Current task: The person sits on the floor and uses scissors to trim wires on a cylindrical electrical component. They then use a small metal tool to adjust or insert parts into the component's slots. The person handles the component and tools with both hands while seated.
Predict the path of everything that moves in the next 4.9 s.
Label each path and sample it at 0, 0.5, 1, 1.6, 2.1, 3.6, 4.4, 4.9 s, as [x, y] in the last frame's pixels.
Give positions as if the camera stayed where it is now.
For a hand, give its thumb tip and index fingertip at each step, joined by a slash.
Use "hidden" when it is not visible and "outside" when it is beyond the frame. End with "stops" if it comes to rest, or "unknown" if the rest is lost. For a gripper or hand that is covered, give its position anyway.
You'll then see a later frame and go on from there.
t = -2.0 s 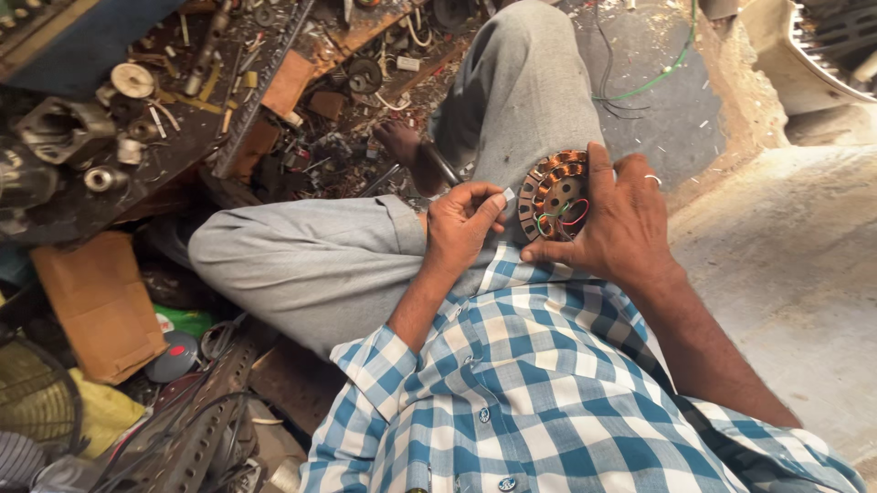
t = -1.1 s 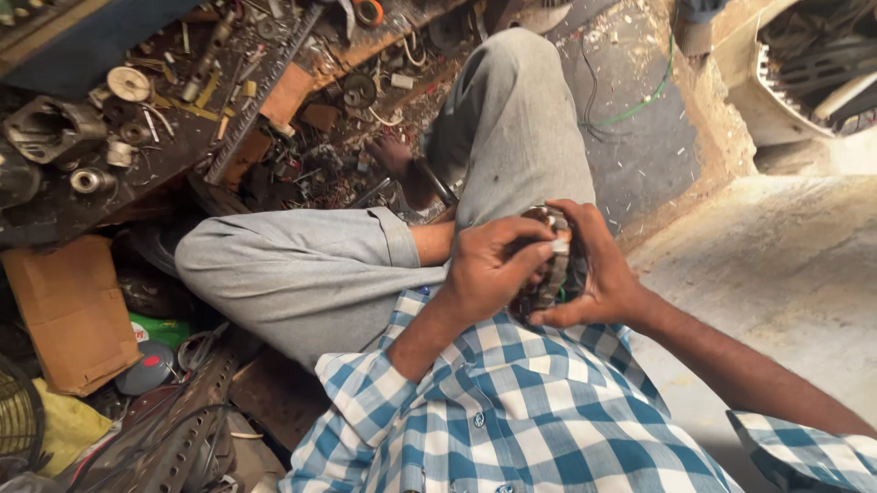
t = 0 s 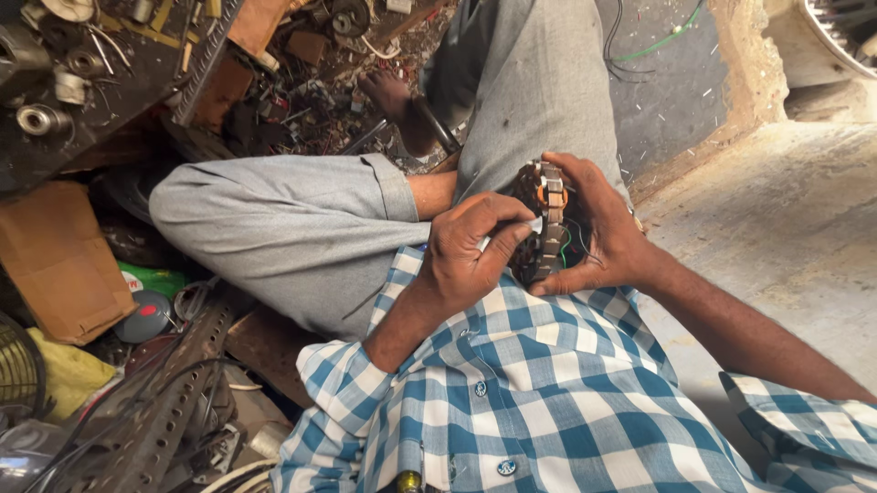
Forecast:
round motor stator with copper windings: [545, 223] [543, 222] [529, 219] [517, 213] [527, 229] [531, 238] [558, 301] [558, 301]
small white insulation paper piece: [537, 225] [539, 232] [537, 227] [532, 235] [528, 241] hidden hidden [547, 196]
left hand: [529, 225]/[528, 216] [531, 231]/[531, 220] [528, 231]/[528, 215] [541, 232]/[538, 220] [521, 246]/[516, 232] [540, 254]/[513, 168] [570, 202]/[576, 195] [549, 209]/[540, 194]
right hand: [538, 297]/[546, 156] [537, 296]/[546, 151] [554, 289]/[548, 149] [537, 291]/[533, 152] [530, 299]/[532, 157] [521, 286]/[540, 174] [584, 177]/[552, 165] [556, 203]/[557, 185]

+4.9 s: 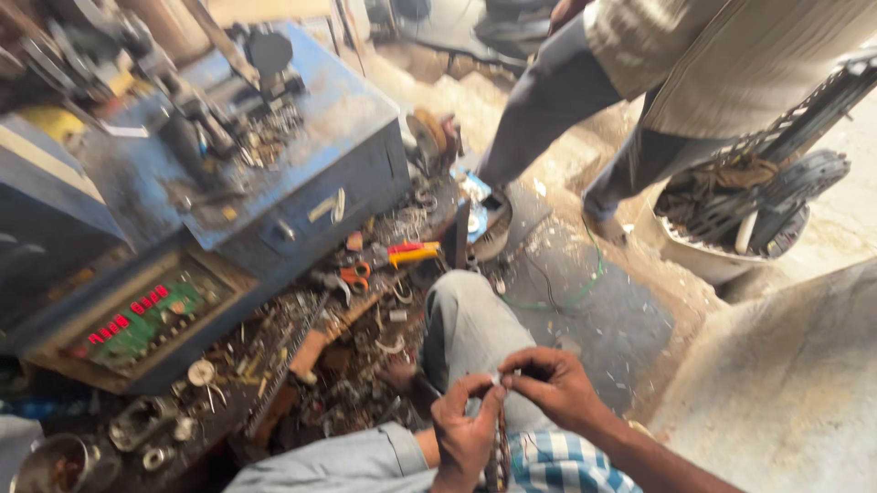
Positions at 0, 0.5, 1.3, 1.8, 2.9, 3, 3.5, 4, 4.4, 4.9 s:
round motor stator with copper windings: [499, 452] [499, 452] [499, 452] hidden [506, 391] [505, 392] [506, 391] [507, 391] [520, 417] [514, 407]
small white insulation paper piece: [497, 381] [499, 384] [501, 391] [503, 388] [513, 393] [513, 393] [509, 393] [507, 390] hidden hidden
left hand: [498, 389]/[488, 381] [477, 390]/[472, 389] [499, 400]/[495, 401] [498, 399]/[491, 384] [509, 399]/[506, 389] [511, 403]/[509, 391] [508, 406]/[501, 383] [500, 409]/[501, 388] [562, 481]/[506, 363] [558, 471]/[496, 349]
right hand: [509, 383]/[504, 371] [485, 396]/[481, 390] [507, 404]/[504, 389] [515, 413]/[512, 384] [535, 444]/[494, 345] [534, 444]/[494, 346] [528, 445]/[493, 344] [526, 444]/[490, 348] [541, 429]/[506, 370] [563, 306]/[501, 329]

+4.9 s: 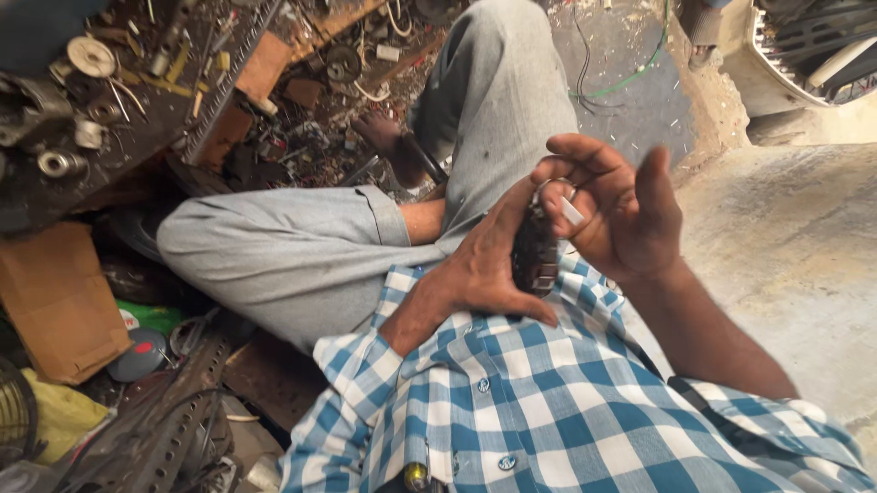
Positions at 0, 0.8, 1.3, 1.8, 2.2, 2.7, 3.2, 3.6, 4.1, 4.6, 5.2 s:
round motor stator with copper windings: [536, 249] [534, 278] [534, 278] [534, 278] [534, 278] [534, 278] [528, 244] [531, 242] [532, 236] [534, 239] [534, 229]
small white insulation paper piece: [570, 211] [531, 207] [478, 218] [474, 219] [470, 227] [500, 238] [520, 248] [524, 241] [528, 232] [532, 237] hidden
left hand: [551, 326]/[535, 171] [506, 219]/[525, 204] [467, 218]/[466, 210] [454, 221]/[457, 211] [456, 228]/[454, 217] [476, 255]/[475, 235] [509, 255]/[510, 238] [521, 242]/[523, 231] [518, 246]/[523, 217] [525, 239]/[525, 229] [499, 239]/[506, 207]
right hand: [672, 144]/[558, 146] [550, 205]/[530, 191] [501, 231]/[500, 218] [498, 232]/[499, 224] [491, 256]/[495, 248] [522, 232]/[524, 199] [523, 312]/[510, 186] [525, 311]/[517, 181] [527, 308]/[520, 174] [524, 309]/[518, 177] [527, 293]/[526, 163]

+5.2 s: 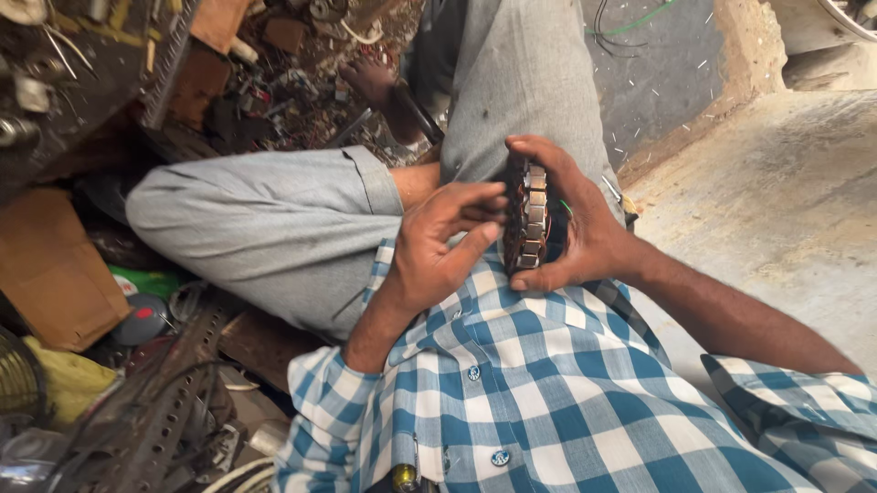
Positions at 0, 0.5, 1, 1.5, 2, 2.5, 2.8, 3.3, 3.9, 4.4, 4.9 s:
round motor stator with copper windings: [529, 215] [539, 211] [526, 198] [519, 202] [523, 184] [519, 189] [512, 189] [514, 196] [482, 264] stops
thin wooden wedge strip: hidden hidden hidden hidden outside outside [264, 72] [509, 188] hidden hidden hidden
left hand: [490, 226]/[497, 190] [424, 224]/[418, 202] [152, 141]/[144, 132] [178, 44]/[198, 41] outside [105, 6]/[113, 11] [414, 177]/[415, 162] [494, 200]/[498, 188] [532, 182]/[538, 171] [526, 217]/[541, 211] [540, 202]/[547, 196]
right hand: [522, 284]/[519, 139] [555, 283]/[525, 145] [520, 261]/[504, 128] [498, 231]/[473, 100] [535, 252]/[509, 102] [540, 262]/[508, 110] [531, 263]/[505, 112] [521, 268]/[500, 120] [539, 254]/[494, 212] outside outside

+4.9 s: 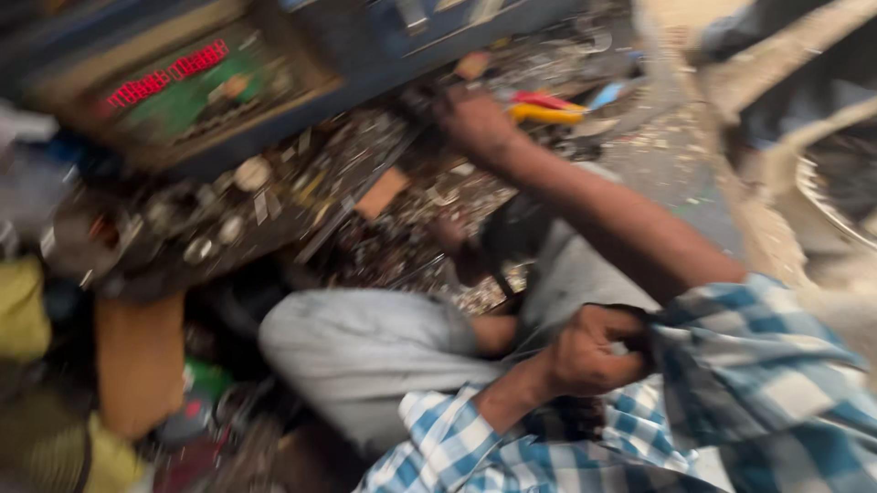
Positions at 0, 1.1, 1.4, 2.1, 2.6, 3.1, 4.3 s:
round motor stator with copper windings: [578, 415] [578, 415] [578, 415] [578, 415] hidden hidden [610, 387]
orange-handled scissors: hidden [697, 349] [703, 354] [681, 356] [635, 337] [593, 320] [593, 320]
thin wooden wedge strip: hidden [652, 303] [653, 312] hidden hidden [607, 314] hidden
left hand: [645, 359]/[650, 355] [643, 304]/[624, 264] [643, 310]/[625, 273] [616, 328]/[609, 297] [586, 317]/[585, 311] [594, 312]/[593, 308] [617, 348]/[618, 339]
right hand: [453, 123]/[448, 108] [711, 390]/[678, 326] [707, 387]/[680, 325] [674, 371]/[662, 323] [558, 317]/[556, 310] [622, 329]/[613, 311] [612, 438]/[598, 345]

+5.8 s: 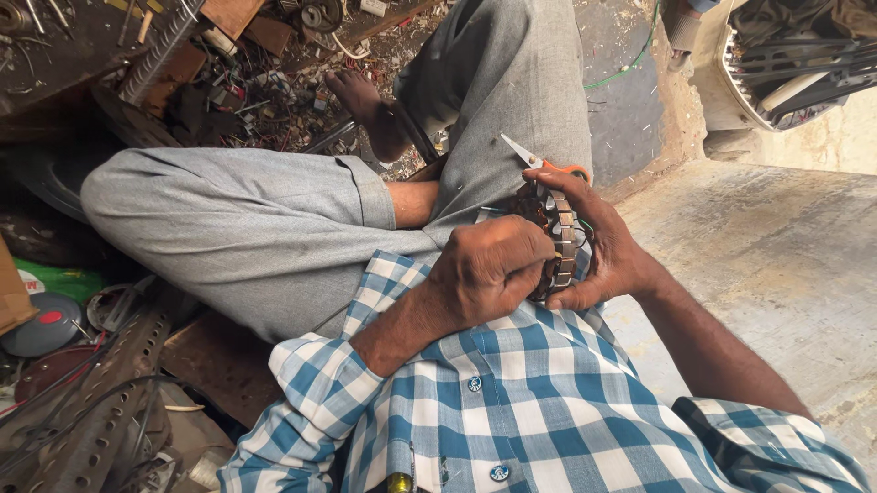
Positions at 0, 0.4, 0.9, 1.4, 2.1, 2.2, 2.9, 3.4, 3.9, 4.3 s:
round motor stator with copper windings: [554, 240] [553, 241] [556, 255] [533, 251] [498, 227] [503, 229] [529, 257] [537, 218] [537, 226] [532, 225]
thin wooden wedge strip: [556, 255] hidden hidden hidden hidden hidden hidden hidden [530, 233] hidden
left hand: [543, 260]/[546, 255] [544, 262]/[549, 253] [539, 273]/[547, 265] [481, 253]/[490, 245] [483, 240]/[490, 233] [484, 240]/[490, 232] [509, 240]/[512, 228] [538, 263]/[529, 215] [526, 241]/[527, 225] [525, 234]/[521, 231]
right hand: [555, 310]/[540, 175] [549, 311]/[536, 180] [548, 313]/[538, 188] [531, 274]/[518, 204] [504, 236]/[485, 200] [516, 247]/[493, 203] [523, 273]/[517, 206] [551, 221]/[536, 155] [554, 232]/[540, 171] [548, 234]/[532, 177]

